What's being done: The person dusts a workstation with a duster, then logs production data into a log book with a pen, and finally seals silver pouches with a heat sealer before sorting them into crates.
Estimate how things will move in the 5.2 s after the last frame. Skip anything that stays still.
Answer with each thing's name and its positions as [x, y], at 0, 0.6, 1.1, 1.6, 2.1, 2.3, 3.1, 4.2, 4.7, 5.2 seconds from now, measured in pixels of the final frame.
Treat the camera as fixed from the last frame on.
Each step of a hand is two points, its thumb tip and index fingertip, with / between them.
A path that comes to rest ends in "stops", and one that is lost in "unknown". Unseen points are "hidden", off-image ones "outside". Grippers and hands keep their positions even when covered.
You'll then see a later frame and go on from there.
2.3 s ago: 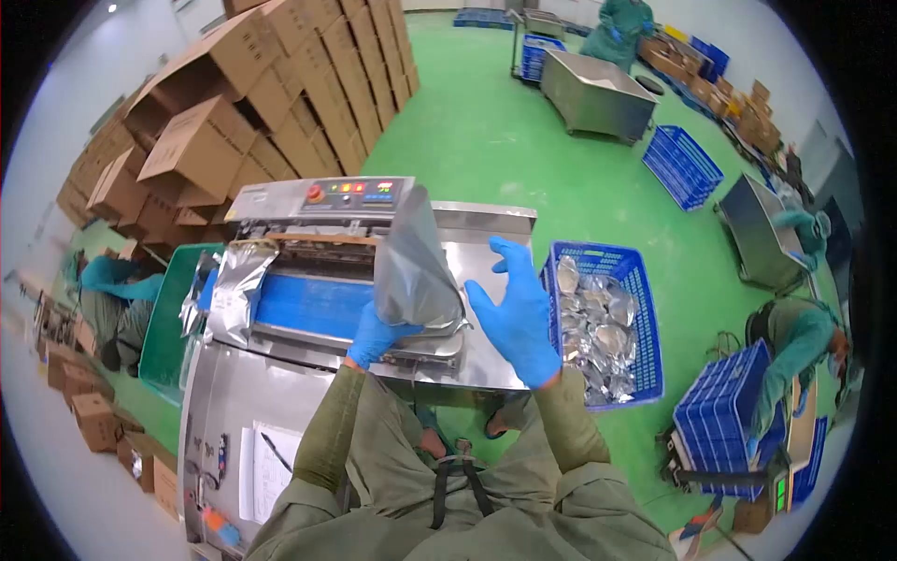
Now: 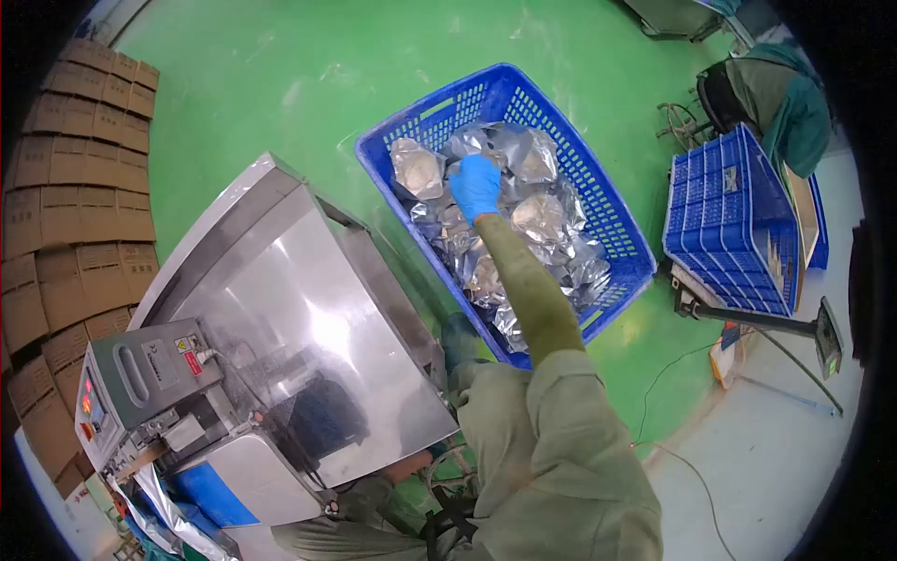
silver foil pouch: hidden hidden hidden [208, 387] [229, 368] [243, 387] [269, 364] [160, 495] stops
silver foil pouch: [541, 220] [541, 220] [541, 220] [541, 220] [541, 220] [541, 220] [541, 220] [545, 213] [454, 310] [210, 540]

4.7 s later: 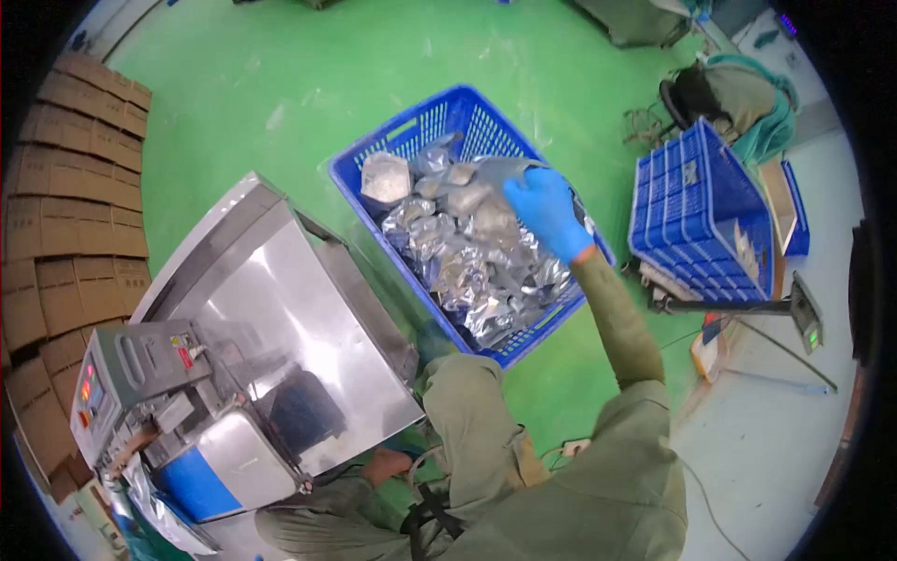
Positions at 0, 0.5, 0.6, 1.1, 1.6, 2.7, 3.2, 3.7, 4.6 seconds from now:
silver foil pouch: [407, 293] [189, 481] [169, 517] [190, 504] [204, 537] [216, 458] [153, 487] stops
silver foil pouch: hidden hidden hidden hidden hidden hidden hidden [560, 255] outside

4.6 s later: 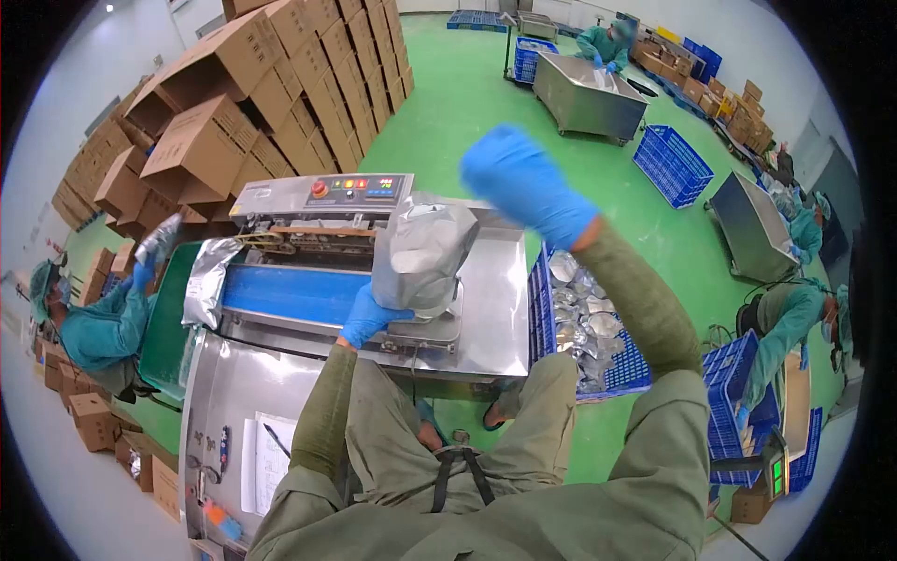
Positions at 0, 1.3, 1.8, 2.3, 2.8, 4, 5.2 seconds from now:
silver foil pouch: [421, 257] [424, 299] [389, 289] [478, 223] [478, 223] [478, 223] hidden
silver foil pouch: [563, 266] [563, 266] [563, 266] [563, 266] hidden [442, 283] [385, 301]
left hand: [413, 313]/[402, 284] [392, 270]/[386, 275] [356, 259]/[353, 263] [279, 369]/[276, 368] unknown
right hand: [479, 185]/[483, 176] [472, 260]/[472, 275] [435, 252]/[431, 261] [568, 265]/[571, 266] unknown

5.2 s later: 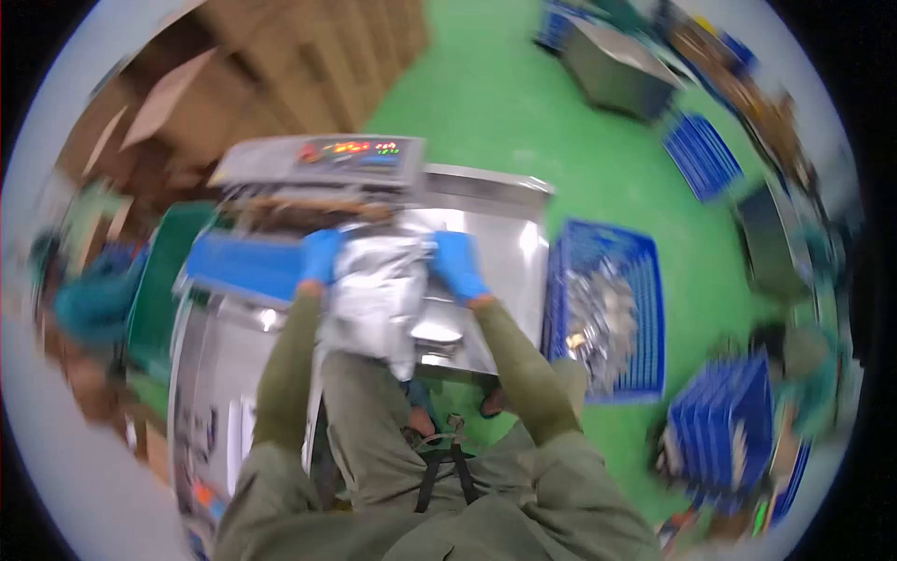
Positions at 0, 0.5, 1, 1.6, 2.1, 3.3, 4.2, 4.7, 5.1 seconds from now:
silver foil pouch: [378, 297] [459, 223] [459, 223] [459, 223] [459, 223] [459, 223] hidden hidden hidden
silver foil pouch: hidden [573, 289] [567, 283] [501, 245] [426, 241] [433, 270] [404, 286] [180, 252] [180, 252]
left hand: [337, 236]/[339, 241] [288, 414]/[284, 419] [338, 391]/[327, 391] [513, 316]/[494, 256] [386, 305]/[387, 274] [343, 281]/[349, 261] [361, 236]/[359, 240] [247, 339]/[245, 333] unknown
right hand: [420, 254]/[429, 252] [582, 276]/[585, 283] [588, 269]/[586, 277] [547, 189]/[545, 192] [475, 258]/[476, 245] [511, 268]/[509, 253] [454, 241]/[452, 257] [581, 277]/[577, 285] unknown

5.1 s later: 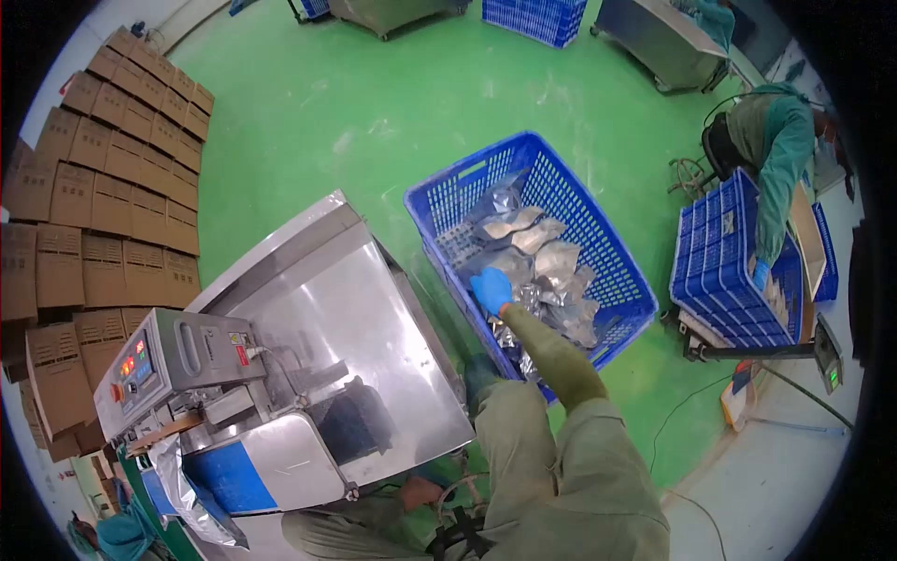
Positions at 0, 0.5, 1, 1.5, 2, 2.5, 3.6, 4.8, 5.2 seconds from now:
silver foil pouch: hidden [379, 402] [219, 438] [273, 478] [289, 445] [266, 429] [145, 531] stops

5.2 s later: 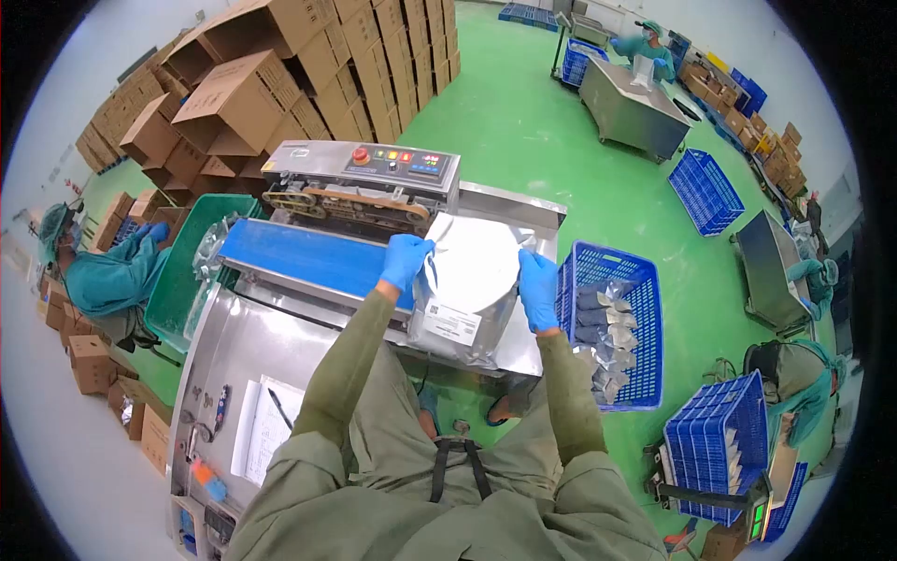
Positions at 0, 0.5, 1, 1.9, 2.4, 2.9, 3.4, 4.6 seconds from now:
silver foil pouch: [467, 285] [440, 259] [231, 228] [231, 228] [231, 228] [231, 228] [231, 228] hidden
silver foil pouch: hidden hidden [593, 349] [592, 299] [447, 243] [456, 267] [448, 288] [243, 248]
left hand: [429, 245]/[424, 253] [392, 232]/[388, 240] [300, 315]/[291, 311] [557, 312]/[543, 263] [426, 284]/[425, 260] [404, 252]/[408, 244] [414, 241]/[409, 253] [312, 378]/[302, 365]
right hand: [523, 252]/[516, 265] [467, 244]/[472, 248] [595, 331]/[592, 340] [594, 249]/[602, 265] [490, 258]/[494, 244] [516, 262]/[514, 254] [502, 248]/[498, 260] [584, 366]/[580, 376]

